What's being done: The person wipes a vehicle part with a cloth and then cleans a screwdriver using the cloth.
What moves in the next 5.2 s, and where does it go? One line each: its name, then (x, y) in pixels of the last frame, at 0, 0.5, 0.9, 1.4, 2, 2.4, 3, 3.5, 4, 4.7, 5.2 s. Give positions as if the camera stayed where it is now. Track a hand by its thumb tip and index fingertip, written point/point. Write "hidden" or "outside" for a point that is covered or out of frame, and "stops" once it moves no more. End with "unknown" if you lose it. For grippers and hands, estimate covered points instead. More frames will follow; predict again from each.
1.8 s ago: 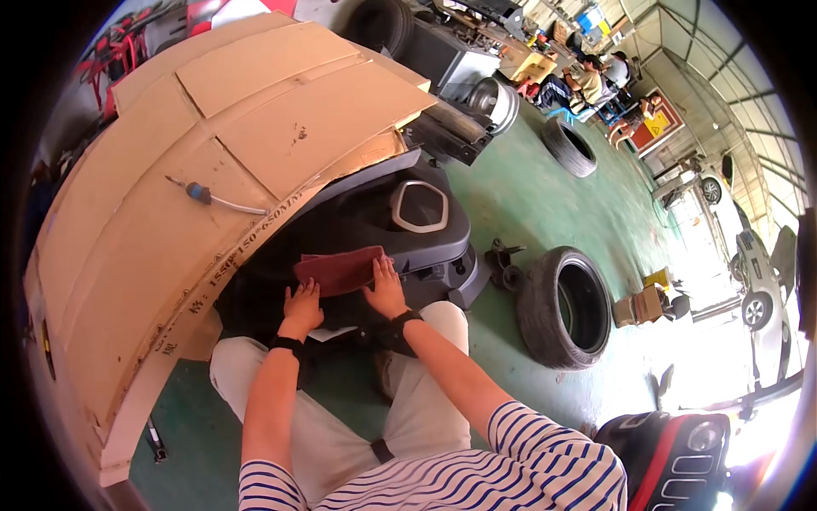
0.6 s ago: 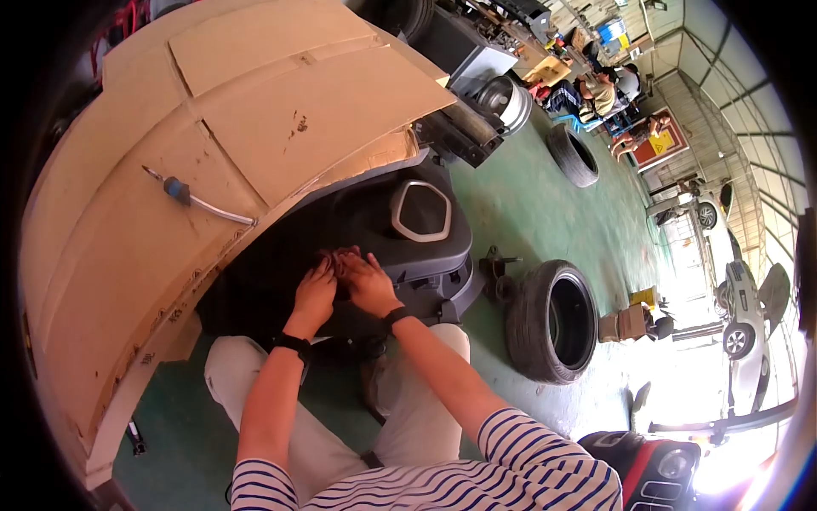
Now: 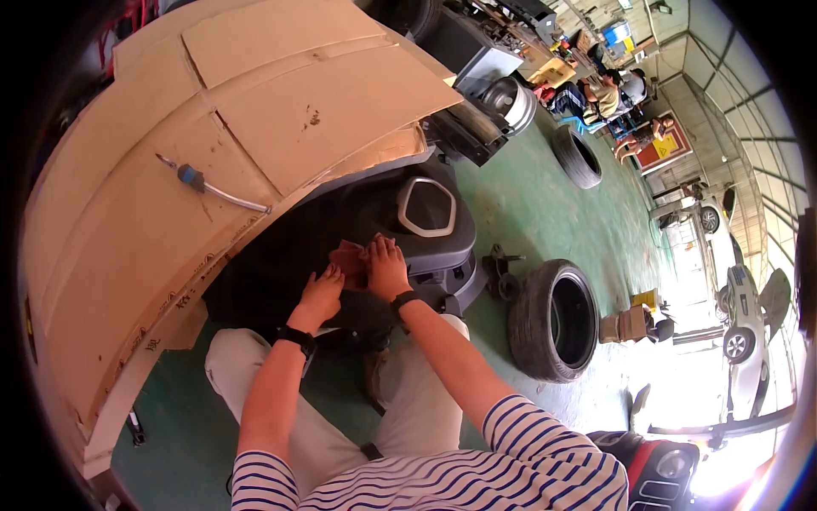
dark red cloth: (354, 263) (340, 312) (360, 324) (379, 347) (364, 355) (360, 364) (358, 375) (348, 351) (358, 342) (361, 337) (349, 337)
left hand: (332, 295)/(339, 276) (328, 285)/(322, 285) (317, 294)/(311, 287) (370, 337)/(365, 357) (352, 345)/(344, 345) (355, 353)/(354, 354) (349, 346)/(350, 349) (322, 331)/(328, 329) (323, 337)/(301, 326) (305, 338)/(299, 325) (311, 338)/(282, 312)
right hand: (370, 266)/(375, 242) (350, 317)/(361, 320) (390, 325)/(374, 328) (388, 359)/(378, 341) (366, 356)/(361, 352) (363, 359)/(359, 360) (358, 358)/(360, 359) (371, 339)/(366, 341) (405, 321)/(403, 320) (421, 319)/(419, 319) (399, 329)/(398, 320)

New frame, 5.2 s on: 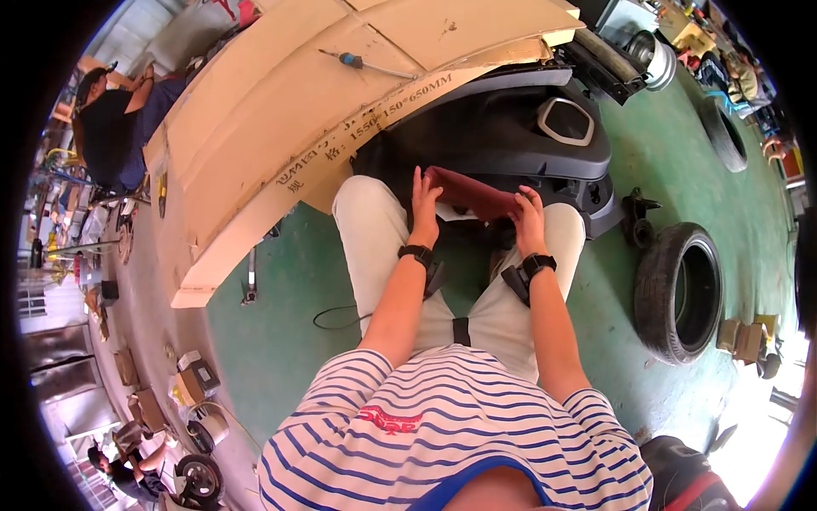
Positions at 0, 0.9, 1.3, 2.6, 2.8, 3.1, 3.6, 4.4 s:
dark red cloth: (474, 195) (429, 129) (421, 124) (426, 125) (440, 122) (450, 117) (451, 107) (435, 114)
screwdriver with blue and gray grip: (357, 63) (357, 63) (357, 63) (357, 63) (357, 63) (357, 64) (375, 86) (381, 93)
left hand: (438, 190)/(418, 167) (437, 157)/(425, 137) (425, 155)/(406, 128) (425, 138)/(422, 131) (406, 87)/(401, 66) (409, 92)/(406, 83) (405, 129)/(396, 121) (405, 116)/(411, 124)
right hand: (520, 196)/(521, 191) (449, 152)/(442, 139) (424, 137)/(415, 127) (446, 116)/(435, 96) (455, 106)/(444, 89) (466, 107)/(456, 92) (461, 99)/(450, 82) (441, 96)/(426, 86)

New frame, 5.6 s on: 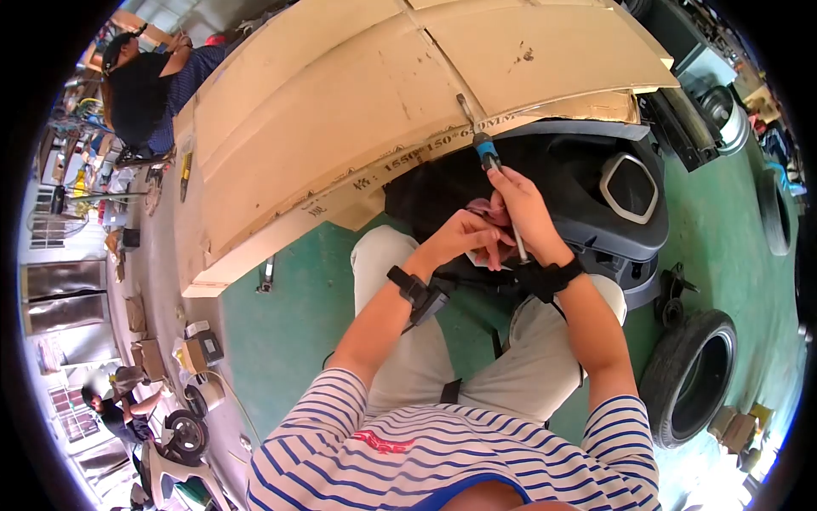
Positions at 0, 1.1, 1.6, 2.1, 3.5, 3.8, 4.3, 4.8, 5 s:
dark red cloth: (489, 234) (501, 204) (464, 173) (448, 176) (489, 166) (481, 176) (480, 199) (489, 175) (479, 168)
screwdriver with blue and gray grip: (489, 157) (483, 131) (466, 94) (451, 87) (478, 91) (461, 102) (482, 137) (469, 87) (468, 85)
left hand: (497, 231)/(505, 249) (459, 220)/(512, 185) (402, 202)/(470, 154) (413, 183)/(443, 150) (458, 193)/(483, 173) (464, 191)/(483, 175) (481, 198)/(494, 199) (457, 193)/(474, 167) (471, 195)/(475, 165)
right hand: (494, 169)/(487, 184) (492, 132)/(500, 141) (468, 88)/(468, 90) (451, 82)/(449, 91) (463, 88)/(452, 84) (446, 111)/(446, 101) (478, 171)/(459, 122) (454, 105)/(472, 70) (463, 109)/(464, 84)

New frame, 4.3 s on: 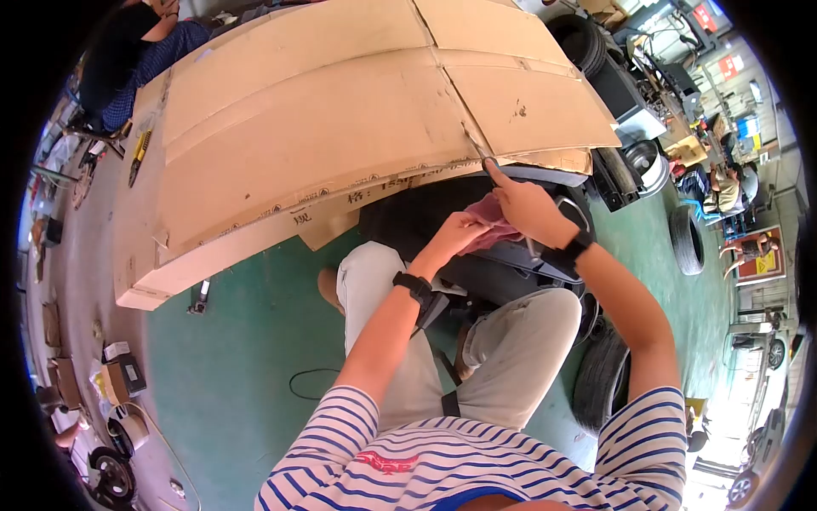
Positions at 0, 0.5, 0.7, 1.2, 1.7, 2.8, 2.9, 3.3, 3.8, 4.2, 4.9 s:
dark red cloth: (493, 220) (497, 202) (491, 195) (494, 212) (478, 269) (520, 228) (521, 226) (511, 215) (488, 210) (503, 220) (474, 223)
screwdriver with blue and gray grip: (494, 171) (482, 128) (480, 127) stops
left hand: (492, 219)/(498, 222) (488, 211)/(484, 195) (492, 215)/(485, 193) (487, 223)/(484, 221) (475, 248)/(472, 244) (484, 231)/(496, 213) (490, 244)/(503, 223) (488, 245)/(499, 227) (484, 239)/(476, 239) (492, 215)/(479, 224) (469, 234)/(472, 216)
right hand: (499, 197)/(492, 156) (485, 141)/(496, 117) (487, 146)/(486, 126) (495, 139)/(505, 134) (499, 273)/(491, 263) (519, 246)/(536, 226) (509, 251)/(524, 228) (502, 224)/(514, 209) (485, 228)/(480, 220) (518, 220)/(509, 205) (488, 213)/(478, 210)

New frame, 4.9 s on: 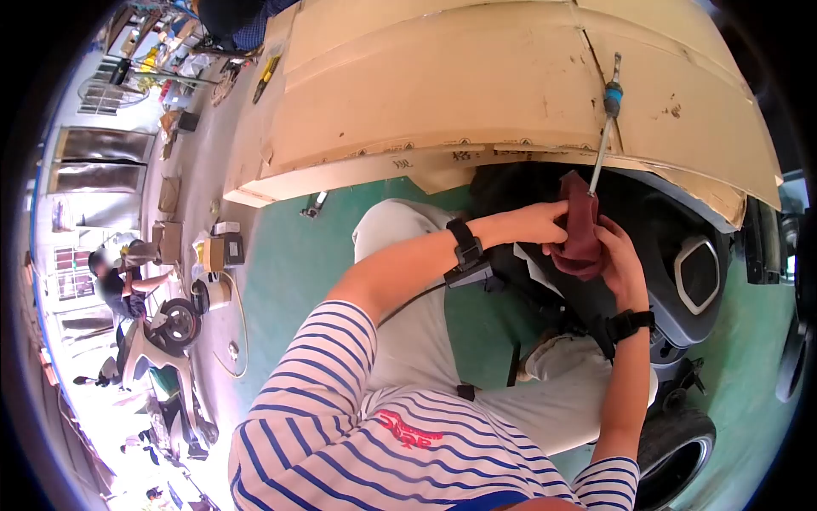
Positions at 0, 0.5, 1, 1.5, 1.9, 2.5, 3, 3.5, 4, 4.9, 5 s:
dark red cloth: (578, 230) (569, 229) (582, 226) (574, 250) (620, 202) (585, 241) (592, 220) (556, 196) (558, 191) (628, 266) (636, 274)
left hand: (564, 241)/(580, 221) (557, 243)/(545, 232) (537, 227)/(538, 215) (563, 229)/(560, 220) (558, 216)/(586, 193) (522, 246)/(528, 245) (561, 247)/(564, 242) (526, 233)/(528, 234) (535, 219)/(535, 215) (607, 273)/(629, 254) (615, 281)/(637, 264)
right hand: (599, 225)/(593, 216) (576, 237)/(579, 233) (604, 229)/(608, 221) (609, 262)/(614, 255) (639, 252)/(640, 238) (582, 289)/(593, 300) (578, 243)/(591, 207) (553, 209)/(572, 176) (552, 193)/(560, 174) (633, 278)/(642, 255) (640, 286)/(650, 264)

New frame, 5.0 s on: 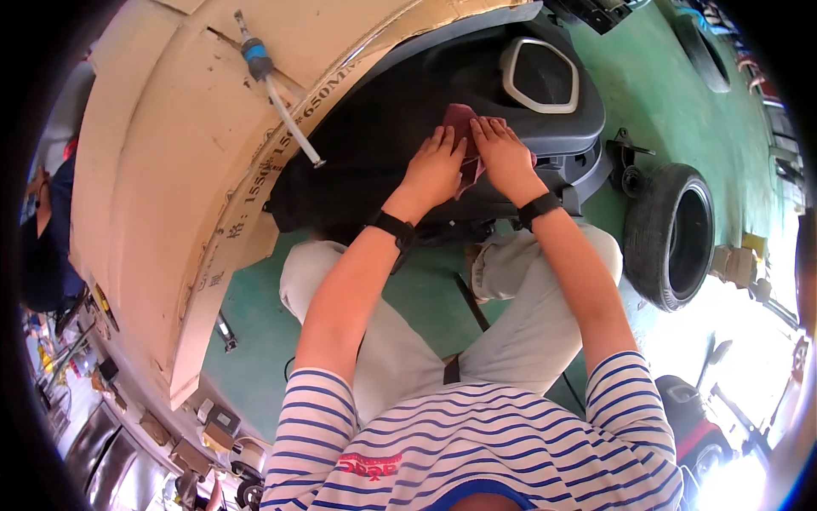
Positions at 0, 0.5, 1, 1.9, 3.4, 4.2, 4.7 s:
dark red cloth: (470, 143) (456, 142) (395, 158) (326, 178) (413, 275) (427, 277) (418, 268)
screwdriver with blue and gray grip: (260, 66) (260, 66) (260, 66) (260, 66) (364, 168) (353, 187) (359, 180)
left hand: (456, 170)/(461, 135) (414, 192)/(426, 166) (416, 182)/(387, 147) (278, 153)/(304, 136) (413, 275)/(401, 262) (416, 283)/(404, 270) (403, 278)/(401, 261)
right hand: (486, 149)/(475, 120) (452, 149)/(452, 121) (411, 163)/(398, 115) (315, 157)/(316, 135) (374, 231)/(375, 229) (377, 240)/(386, 234) (371, 240)/(381, 229)

